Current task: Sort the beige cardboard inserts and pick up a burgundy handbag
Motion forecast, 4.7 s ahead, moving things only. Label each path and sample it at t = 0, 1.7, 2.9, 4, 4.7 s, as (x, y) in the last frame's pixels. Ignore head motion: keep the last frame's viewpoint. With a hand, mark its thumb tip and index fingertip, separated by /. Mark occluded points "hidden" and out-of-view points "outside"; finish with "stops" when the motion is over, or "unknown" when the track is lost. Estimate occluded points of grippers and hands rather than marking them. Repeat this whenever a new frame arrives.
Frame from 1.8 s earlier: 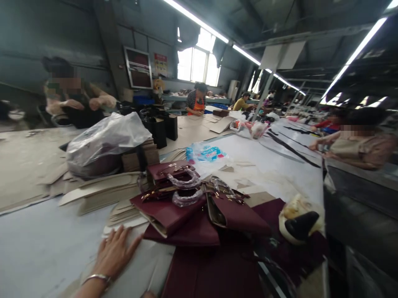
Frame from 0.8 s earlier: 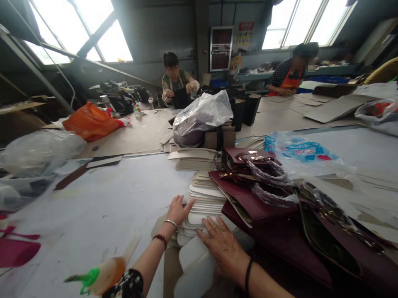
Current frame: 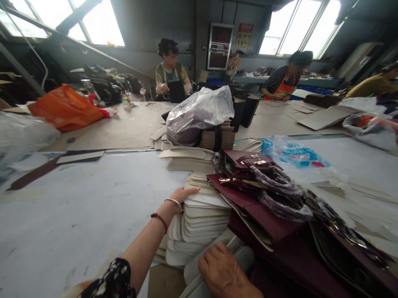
stack of beige cardboard inserts: (199, 230) (181, 295) outside hidden outside
left hand: (200, 189)/(197, 192) outside/(173, 288) (206, 255)/(189, 276) outside outside/(182, 294)
right hand: (199, 270)/(205, 271) outside outside outside unknown

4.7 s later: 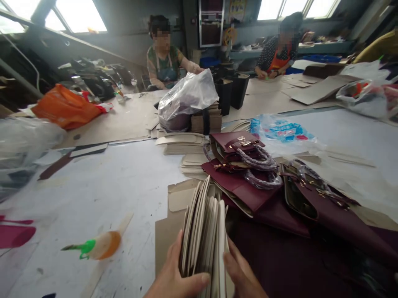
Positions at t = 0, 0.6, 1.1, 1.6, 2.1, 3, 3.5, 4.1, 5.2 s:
stack of beige cardboard inserts: (204, 236) (198, 234) (194, 240) (197, 229) (191, 195) (197, 146) (196, 145) (191, 150) (188, 145)
long beige cardboard insert: hidden hidden hidden hidden hidden (183, 195) (183, 197) (187, 177) (177, 152)
left hand: (200, 273)/(178, 232) (207, 286)/(190, 249) (173, 272)/(164, 255) (185, 235)/(179, 229) unknown

